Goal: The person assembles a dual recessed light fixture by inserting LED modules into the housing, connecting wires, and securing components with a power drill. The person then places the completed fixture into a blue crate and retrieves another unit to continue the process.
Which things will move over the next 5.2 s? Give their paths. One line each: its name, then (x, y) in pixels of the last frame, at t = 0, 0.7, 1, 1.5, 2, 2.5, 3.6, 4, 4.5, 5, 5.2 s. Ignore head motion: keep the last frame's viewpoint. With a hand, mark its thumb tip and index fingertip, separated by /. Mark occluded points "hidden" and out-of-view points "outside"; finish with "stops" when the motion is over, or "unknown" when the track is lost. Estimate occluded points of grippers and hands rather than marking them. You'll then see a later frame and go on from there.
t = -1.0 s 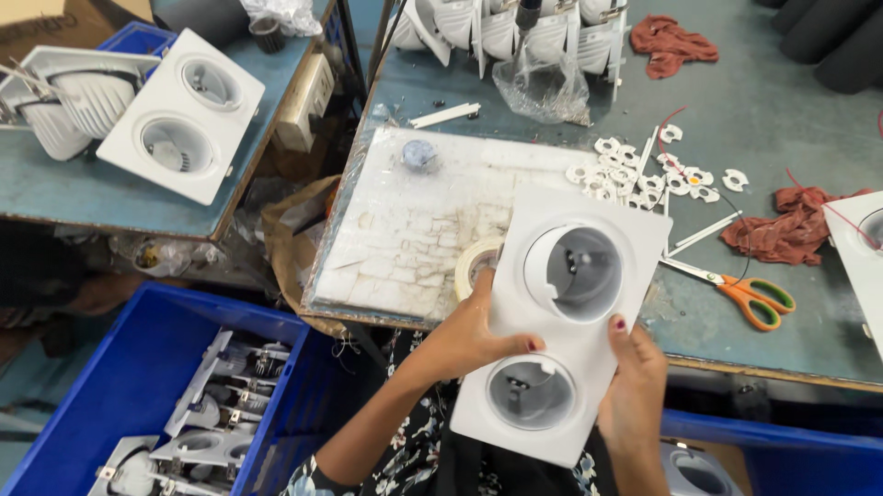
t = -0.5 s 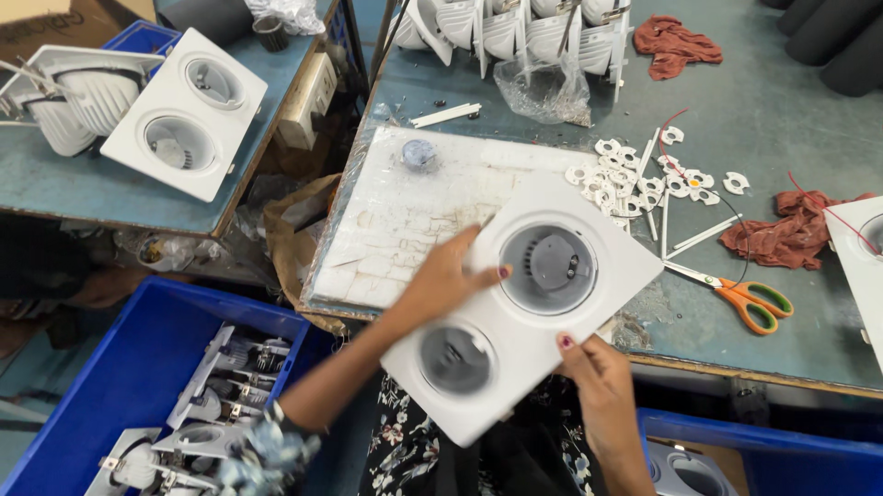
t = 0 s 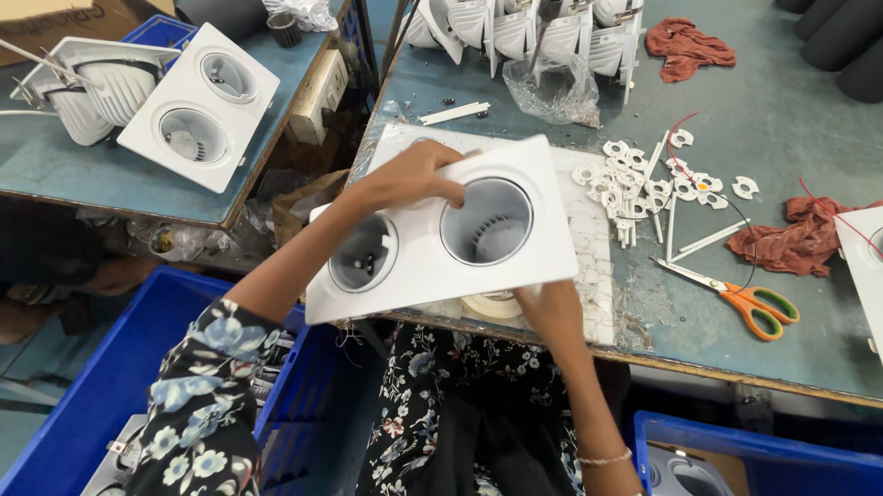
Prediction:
white dual recessed light housing: (435, 234) (502, 255) (502, 258) (481, 253) (470, 292) (489, 240) stops
LED module with red and black wires: (704, 185) (704, 185) (704, 185) (704, 185) (704, 185) (663, 190) (602, 221) (539, 292) (471, 341) (448, 323) (448, 321)
left hand: (456, 206)/(462, 194) (530, 236)/(533, 219) (538, 240)/(540, 213) (523, 309)/(522, 264) (519, 350)/(516, 290) (539, 274)/(526, 253) (550, 264)/(554, 207) (511, 301)/(517, 286) (450, 338)/(450, 344) (425, 320)/(427, 325) (424, 316)/(426, 325)
right hand: (515, 279)/(536, 268) (587, 293)/(596, 280) (586, 289)/(596, 271) (654, 240)/(647, 242) (728, 181)/(727, 185) (670, 200)/(667, 199) (622, 229)/(610, 228) (563, 285)/(549, 298) (465, 148)/(462, 136) (440, 144)/(441, 143) (443, 144)/(443, 143)

